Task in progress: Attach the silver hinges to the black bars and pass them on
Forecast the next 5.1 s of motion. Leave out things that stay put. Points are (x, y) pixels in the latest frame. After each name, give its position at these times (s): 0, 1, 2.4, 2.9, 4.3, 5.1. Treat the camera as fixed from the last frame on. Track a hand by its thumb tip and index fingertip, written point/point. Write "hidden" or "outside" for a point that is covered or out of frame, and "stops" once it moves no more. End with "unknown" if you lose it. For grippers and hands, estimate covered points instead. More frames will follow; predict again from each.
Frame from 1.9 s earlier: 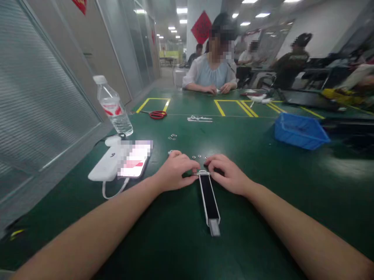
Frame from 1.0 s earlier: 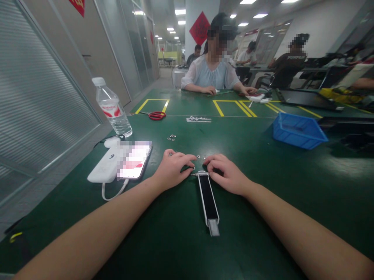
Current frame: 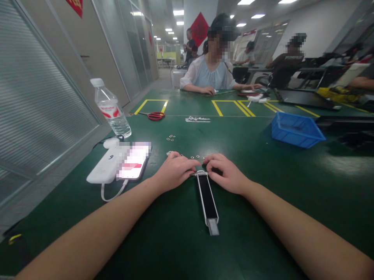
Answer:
left hand: (192, 171)/(199, 167) (192, 168)/(196, 164) (194, 178)/(197, 175) stops
right hand: (210, 172)/(210, 177) (208, 169)/(206, 169) (218, 170)/(220, 172) (214, 173)/(210, 173) (212, 176)/(210, 174) (210, 176)/(207, 170)

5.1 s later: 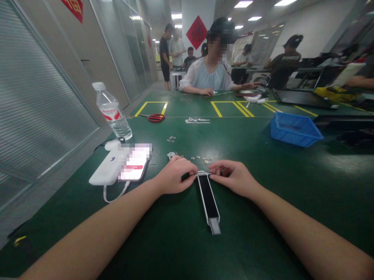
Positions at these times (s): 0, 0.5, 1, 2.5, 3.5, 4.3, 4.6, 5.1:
left hand: (194, 176)/(197, 177) (194, 176)/(197, 177) (194, 177)/(197, 176) (187, 169)/(196, 159) (188, 170)/(196, 169) (189, 169)/(196, 171) (189, 170)/(195, 170) (188, 172)/(195, 174)
right hand: (211, 176)/(207, 170) (210, 176)/(204, 170) (212, 175)/(206, 172) (215, 168)/(206, 159) (219, 168)/(217, 170) (217, 167)/(212, 168) (216, 167)/(212, 168) (216, 172)/(211, 173)

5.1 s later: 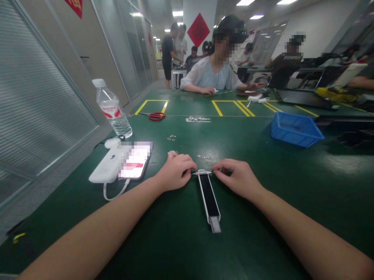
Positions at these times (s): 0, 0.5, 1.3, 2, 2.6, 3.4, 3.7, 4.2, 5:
left hand: (188, 171)/(195, 173) (190, 177)/(196, 175) (192, 177)/(196, 175) (191, 177)/(196, 176) (188, 178)/(193, 175) stops
right hand: (216, 171)/(211, 172) (216, 173)/(210, 174) (215, 176)/(209, 175) (212, 174)/(207, 174) (209, 173)/(209, 176) (207, 170)/(204, 176) (209, 171)/(206, 175) (208, 170)/(205, 176) (210, 172)/(208, 177)

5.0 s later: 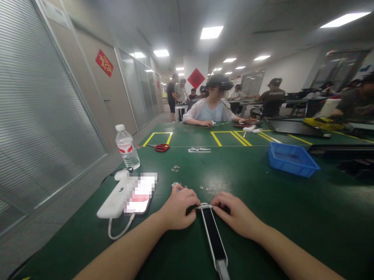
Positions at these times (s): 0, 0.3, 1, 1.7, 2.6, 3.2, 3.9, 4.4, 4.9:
left hand: (193, 211)/(199, 210) (188, 203)/(197, 196) (192, 201)/(197, 200) (194, 200)/(197, 204) (195, 202)/(197, 206) (192, 199)/(196, 202) (192, 196)/(197, 197) (190, 198)/(196, 197) (188, 205)/(198, 202)

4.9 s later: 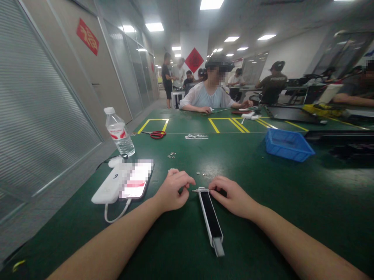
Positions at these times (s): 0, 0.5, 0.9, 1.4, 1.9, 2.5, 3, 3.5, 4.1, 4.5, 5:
left hand: (184, 189)/(194, 187) (187, 191)/(196, 192) (188, 192)/(197, 193) (190, 192)/(198, 195) (190, 191)/(199, 193) (191, 191)/(198, 193) (193, 191)/(199, 193) (188, 197)/(198, 190) (190, 191)/(193, 186) (191, 189)/(191, 189) (191, 190)/(192, 189)

